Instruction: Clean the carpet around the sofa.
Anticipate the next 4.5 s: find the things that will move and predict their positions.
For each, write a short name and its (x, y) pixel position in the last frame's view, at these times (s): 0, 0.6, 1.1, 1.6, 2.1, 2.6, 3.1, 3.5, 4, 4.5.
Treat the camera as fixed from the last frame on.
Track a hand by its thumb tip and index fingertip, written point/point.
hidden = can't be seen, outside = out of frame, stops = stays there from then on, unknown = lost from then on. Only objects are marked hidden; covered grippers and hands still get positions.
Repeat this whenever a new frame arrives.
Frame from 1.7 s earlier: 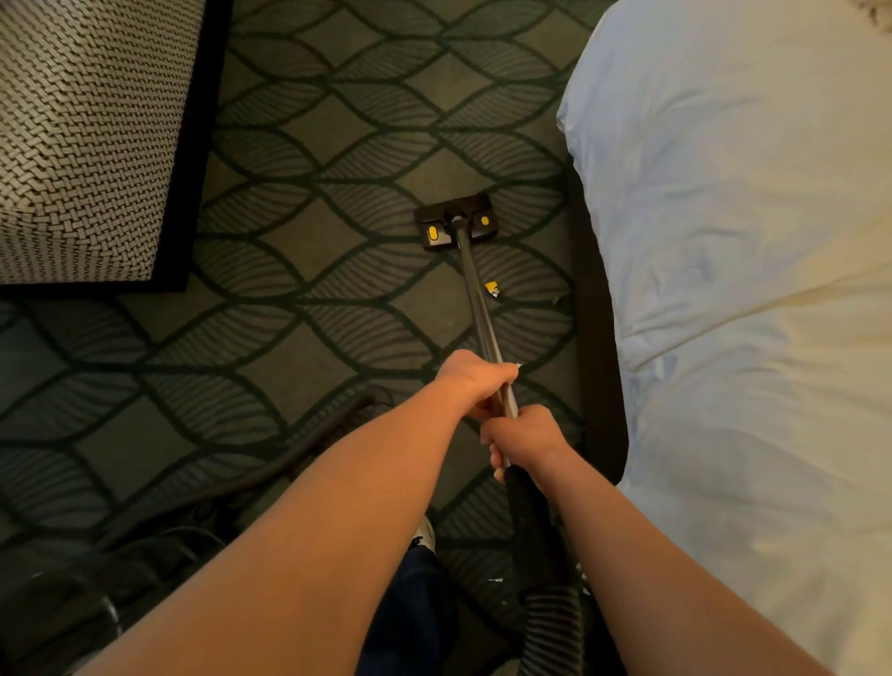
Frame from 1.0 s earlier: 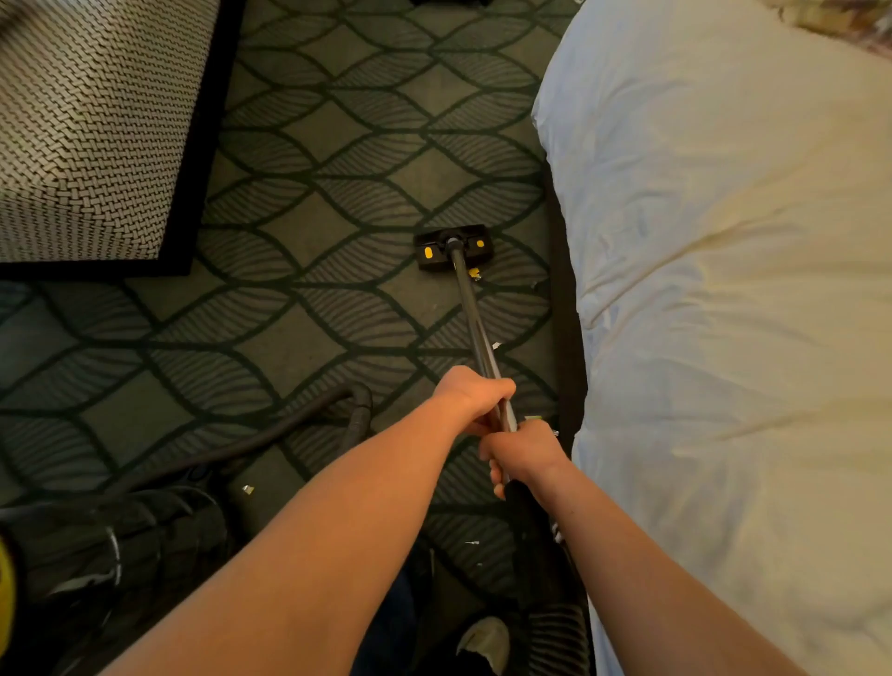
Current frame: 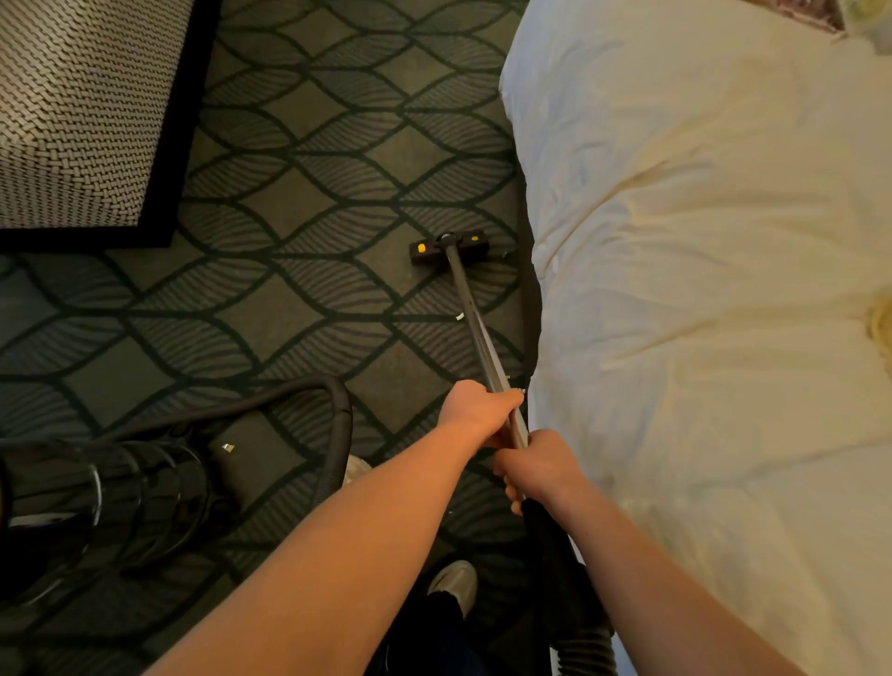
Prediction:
vacuum wand with black floor head and hose: (481, 339) (507, 323) (511, 343) (503, 343) (485, 379) (478, 437) (470, 501) (449, 576) (476, 656) outside
left hand: (516, 392)/(506, 406) (534, 379)/(523, 388) (535, 406)/(528, 410) (528, 399)/(509, 403) (505, 435)/(486, 437) (491, 509)/(476, 513) (495, 605)/(482, 602) outside outside outside
right hand: (497, 466)/(503, 464) (516, 442)/(518, 440) (509, 469)/(514, 463) (494, 464)/(490, 464) (464, 506)/(457, 498) (457, 594)/(451, 596) outside outside outside outside

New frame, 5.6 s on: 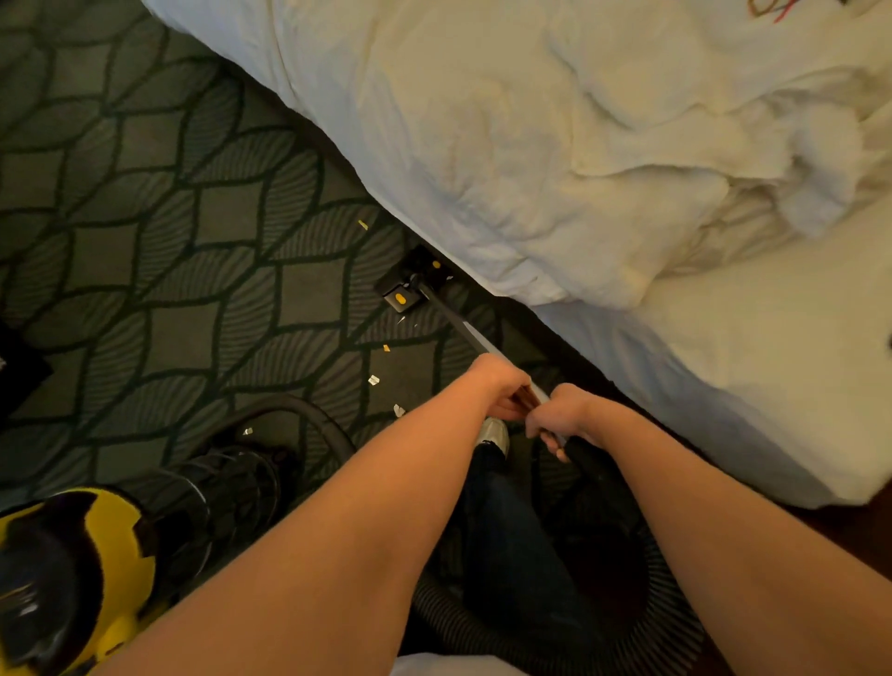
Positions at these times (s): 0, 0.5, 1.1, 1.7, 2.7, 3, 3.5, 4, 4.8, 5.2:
vacuum wand with black floor head and hose: (470, 333) (439, 393) (397, 431) (338, 526) (271, 378) (276, 300) (308, 288) (364, 307) (459, 356) (480, 378)
left hand: (525, 382)/(523, 393) (490, 451)/(479, 467) (440, 501)/(426, 503) (373, 598)/(357, 601) (328, 436)/(325, 431) (325, 349)/(321, 350) (356, 336)/(354, 340) (415, 350)/(408, 354) (513, 414)/(518, 417) (543, 440)/(537, 437)
right hand: (535, 434)/(539, 431) (482, 512)/(487, 519) (415, 565)/(415, 566) (333, 674)/(329, 672) (298, 500)/(290, 509) (300, 400)/(296, 401) (338, 386)/(339, 387) (406, 402)/(409, 399) (528, 461)/(536, 455) (550, 497)/(562, 497)

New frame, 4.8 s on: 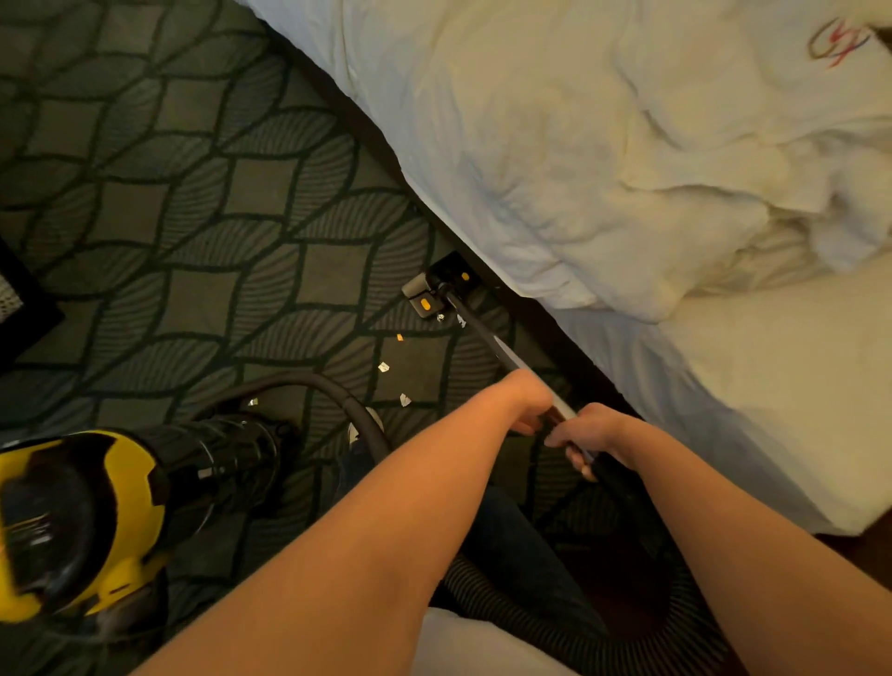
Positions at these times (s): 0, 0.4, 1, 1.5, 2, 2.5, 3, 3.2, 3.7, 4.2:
vacuum wand with black floor head and hose: (495, 344) (512, 368) (416, 447) (344, 482) (314, 527) (241, 588) (212, 651) (194, 674) (184, 645) (215, 479)
left hand: (542, 404)/(544, 409) (567, 432)/(560, 430) (414, 499)/(433, 495) (337, 513)/(336, 536) (313, 567)/(312, 583) (245, 633)/(245, 645) outside outside outside (284, 507)/(289, 529)
right hand: (552, 451)/(560, 446) (571, 487)/(581, 488) (401, 530)/(399, 544) (297, 567)/(297, 564) (272, 630)/(269, 626) outside outside outside outside (247, 598)/(234, 602)

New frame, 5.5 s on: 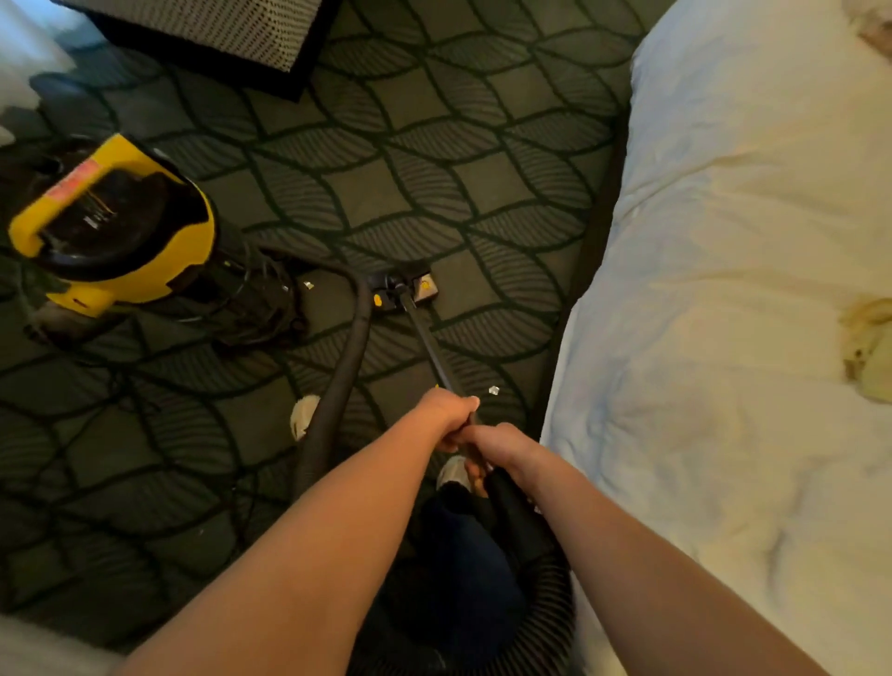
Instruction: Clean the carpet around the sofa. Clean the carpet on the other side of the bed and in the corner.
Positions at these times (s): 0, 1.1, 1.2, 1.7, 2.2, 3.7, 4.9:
vacuum wand with black floor head and hose: (433, 355) (376, 485) (368, 490) (354, 504) (307, 420) (114, 254) (182, 229)
yellow and black vacuum canister: (146, 244) (146, 244) (146, 244) (146, 244) (146, 244) (149, 239) (190, 201)
left hand: (478, 402)/(464, 420) (364, 565)/(384, 587) (356, 579)/(368, 591) (337, 581)/(348, 606) (261, 414)/(269, 444) (49, 289)/(60, 303) (145, 254)/(146, 259)
right hand: (454, 441)/(464, 456) (374, 553)/(366, 572) (366, 563)/(357, 572) (333, 562)/(333, 567) (277, 437)/(275, 428) (36, 167)/(35, 137) (79, 141)/(113, 135)

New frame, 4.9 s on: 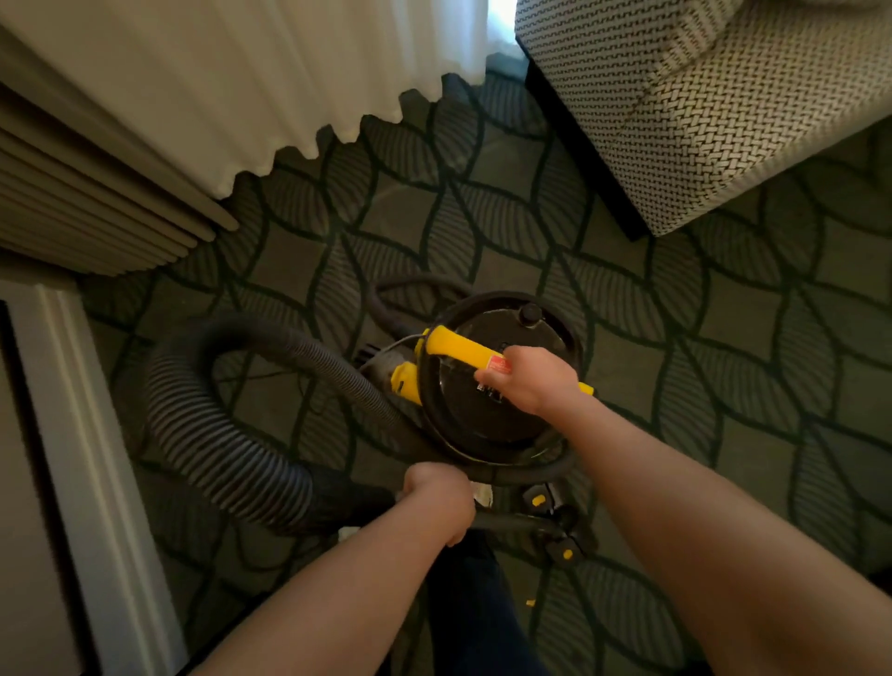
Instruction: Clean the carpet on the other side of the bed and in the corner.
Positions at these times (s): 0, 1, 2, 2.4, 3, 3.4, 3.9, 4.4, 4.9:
vacuum wand with black floor head and hose: (491, 521) (793, 452) outside outside outside (825, 493) (678, 518) (601, 535) (552, 483)
yellow and black vacuum canister: (495, 379) (770, 380) (856, 384) (870, 376) (884, 379) stops
left hand: (447, 531)/(439, 506) (741, 430)/(731, 411) outside/(879, 449) outside (871, 445)/(857, 429) (804, 397)/(788, 381) (688, 428)/(683, 410) (588, 485)/(572, 468) (545, 435)/(528, 424)
right hand: (477, 369)/(505, 375) (871, 328)/(881, 365) outside outside (869, 454)/(845, 457) (777, 441)/(773, 446) (663, 468)/(651, 471) (583, 493)/(590, 506) (529, 430)/(547, 410)

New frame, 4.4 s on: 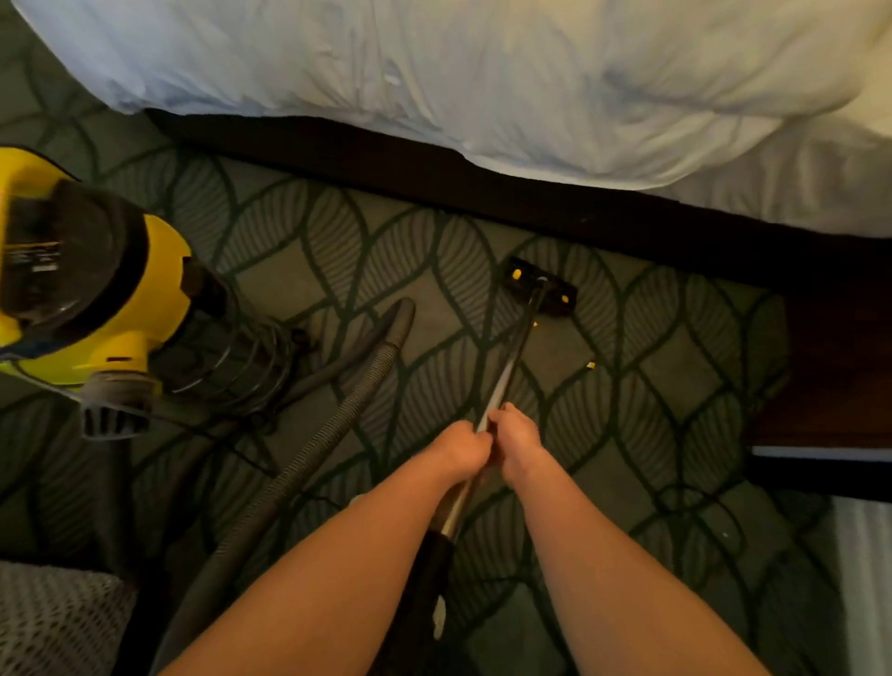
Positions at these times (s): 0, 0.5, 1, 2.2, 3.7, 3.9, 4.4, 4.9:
vacuum wand with black floor head and hose: (505, 376) (522, 458) (533, 469) (461, 496) outside outside outside outside
left hand: (490, 434)/(485, 449) (492, 507)/(498, 528) (502, 525)/(498, 534) (444, 524)/(445, 496) outside outside outside outside
right hand: (487, 415)/(490, 401) (507, 529)/(472, 534) (504, 554)/(482, 585) (435, 568)/(396, 613) outside outside outside outside

